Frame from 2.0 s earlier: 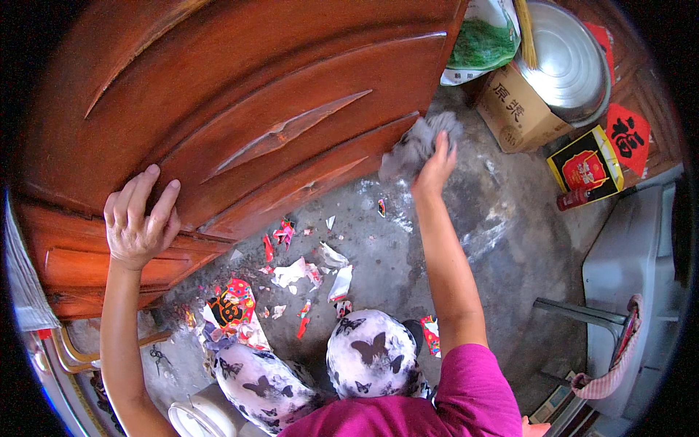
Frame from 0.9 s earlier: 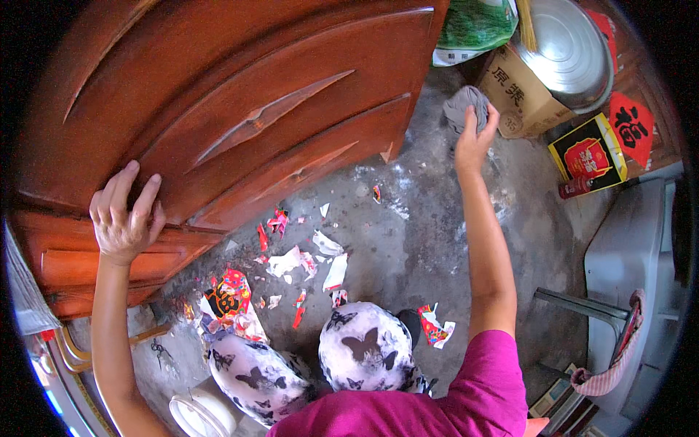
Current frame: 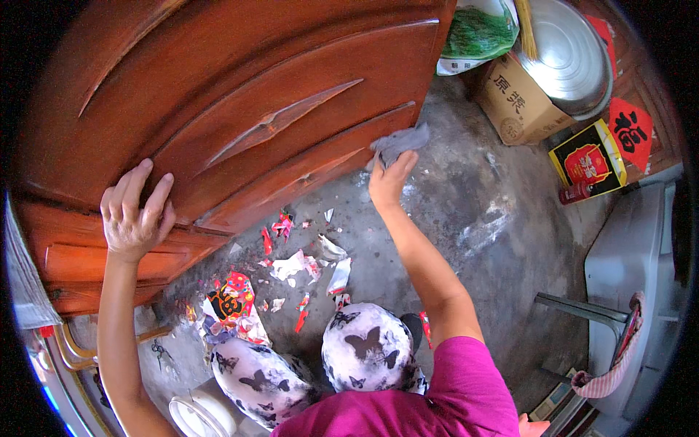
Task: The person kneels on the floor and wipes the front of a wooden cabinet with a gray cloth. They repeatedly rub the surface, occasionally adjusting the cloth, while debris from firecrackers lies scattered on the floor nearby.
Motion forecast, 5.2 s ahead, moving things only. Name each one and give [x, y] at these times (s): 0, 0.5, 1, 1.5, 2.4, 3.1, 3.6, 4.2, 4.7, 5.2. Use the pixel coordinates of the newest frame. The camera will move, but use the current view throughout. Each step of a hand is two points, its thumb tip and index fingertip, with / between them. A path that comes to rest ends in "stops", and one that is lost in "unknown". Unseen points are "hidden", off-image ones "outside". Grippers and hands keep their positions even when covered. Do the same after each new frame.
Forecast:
gray cloth: [398, 144] [400, 127] [330, 156] [237, 248] [158, 194] [65, 208] [254, 251] [151, 264] [151, 206] [113, 189]
left hand: [155, 198]/[165, 177] [193, 240]/[191, 212] [300, 363]/[295, 352] [267, 383]/[259, 382] [262, 388]/[255, 389] [246, 389]/[243, 391] [234, 352]/[225, 342] [175, 276]/[139, 262] [172, 210]/[169, 203] [154, 201]/[112, 188]
right hand: [376, 151]/[399, 142] [393, 119]/[412, 110] [305, 177]/[330, 160] [266, 248]/[246, 230] [179, 207]/[147, 185] [77, 222]/[49, 184] [258, 251]/[254, 231] [242, 285]/[241, 265] [265, 310]/[263, 299] [270, 327]/[262, 318]

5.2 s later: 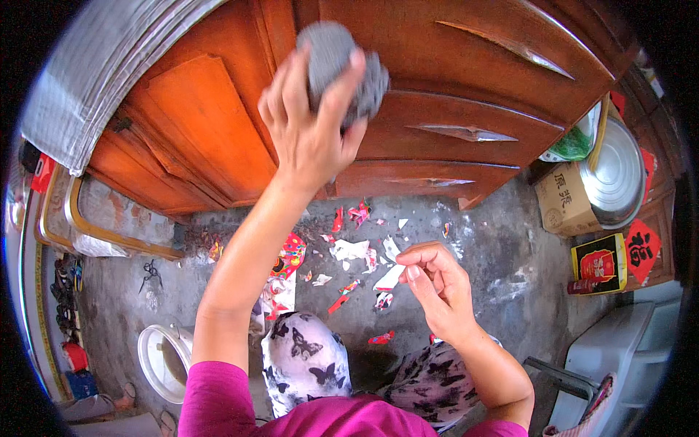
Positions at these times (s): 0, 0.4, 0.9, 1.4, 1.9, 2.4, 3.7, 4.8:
gray cloth: [340, 74] [338, 159] [492, 116] [335, 114] [513, 125] [407, 116] [354, 113] [343, 114]
left hand: [352, 115]/[372, 75] [335, 174]/[359, 158] [493, 140]/[516, 127] [323, 130]/[365, 108] [523, 145]/[542, 138] [394, 122]/[438, 107] [343, 123]/[388, 105] [337, 124]/[380, 102]
right hand: [409, 272]/[400, 263] [397, 274]/[389, 268] [379, 269]/[373, 262] [399, 290]/[391, 281] [407, 292]/[400, 282] [455, 288]/[447, 277] [468, 282]/[456, 273] [446, 283]/[433, 278]

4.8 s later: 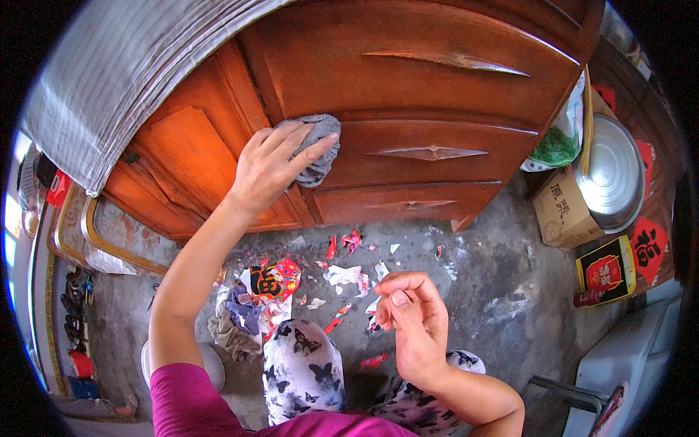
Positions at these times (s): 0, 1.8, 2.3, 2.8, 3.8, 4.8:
gray cloth: [311, 149] [447, 138] [343, 144] [520, 133] [516, 137] [510, 137]
left hand: [309, 157]/[341, 135] [436, 151]/[466, 135] [338, 154]/[370, 132] [530, 155]/[544, 146] [530, 154]/[545, 146] [508, 153]/[529, 144]
right hand: [395, 294]/[385, 289] [375, 276]/[364, 273] [388, 298]/[376, 292] [406, 283]/[394, 274] [415, 287]/[403, 280] [417, 286]/[404, 279]

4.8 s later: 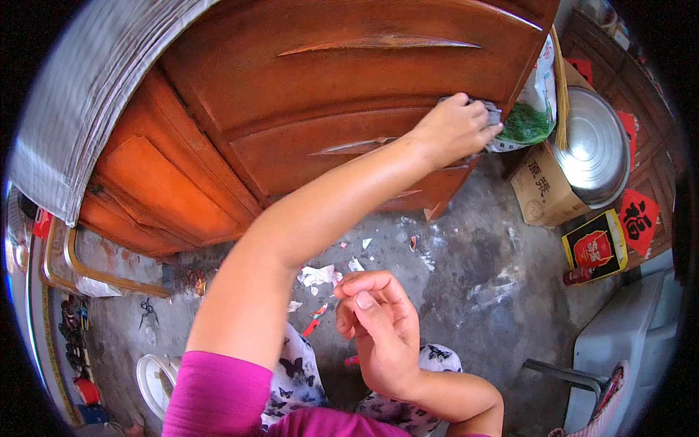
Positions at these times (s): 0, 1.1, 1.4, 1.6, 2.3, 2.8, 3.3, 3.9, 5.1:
gray cloth: [477, 120] [499, 126] [380, 159] [445, 152] [303, 174] [470, 154] [364, 151] [344, 154] [411, 137]
left hand: [476, 138]/[499, 126] [235, 163]/[212, 122] [231, 165]/[207, 126] [237, 163]/[213, 123] [232, 162]/[206, 126] [235, 162]/[210, 128] [227, 165]/[202, 132] [235, 163]/[217, 131] [233, 161]/[213, 129]
right hand: [363, 295]/[351, 288] [467, 122]/[493, 121] [395, 177]/[393, 146] [427, 169]/[440, 142] [339, 178]/[321, 159] [463, 170]/[480, 144] [387, 167]/[383, 148] [347, 177]/[340, 157] [410, 160]/[412, 141]

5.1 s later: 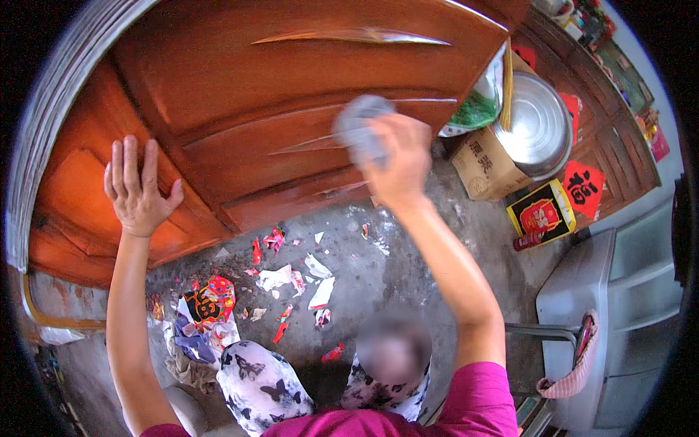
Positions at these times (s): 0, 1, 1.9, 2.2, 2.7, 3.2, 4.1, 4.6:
gray cloth: [364, 127] [357, 115] [427, 153] [504, 48] [477, 108] [443, 129] [456, 106] [467, 97]
right hand: [363, 150]/[366, 131] [378, 125]/[367, 116] [432, 152]/[449, 140] [507, 43]/[530, 31] [479, 118]/[492, 97] [440, 147]/[450, 124] [466, 113]/[477, 88] [454, 103]/[474, 97]

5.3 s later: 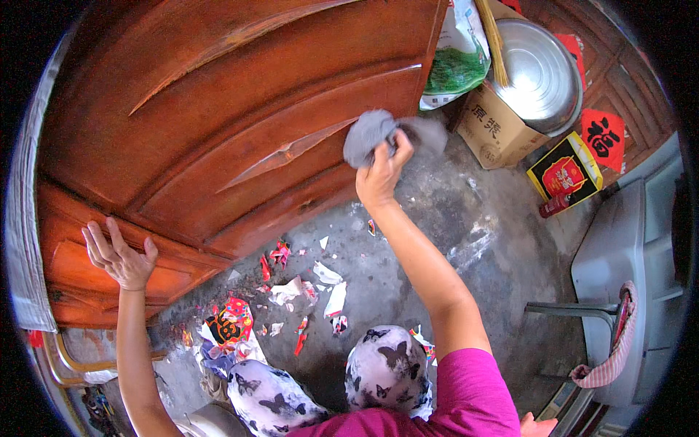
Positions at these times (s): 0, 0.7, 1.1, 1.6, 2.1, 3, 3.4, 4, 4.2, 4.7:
gray cloth: [380, 138] [408, 85] [353, 147] [332, 157] [355, 140] [363, 94] [363, 112] [223, 172] [413, 90] [225, 166]
right hand: [371, 145]/[378, 125] [390, 106]/[420, 86] [354, 153]/[377, 133] [331, 166]/[364, 141] [343, 139]/[388, 136] [328, 107]/[369, 92] [372, 122]/[366, 115] [226, 192]/[217, 194] [404, 103]/[398, 86] [232, 185]/[221, 184]

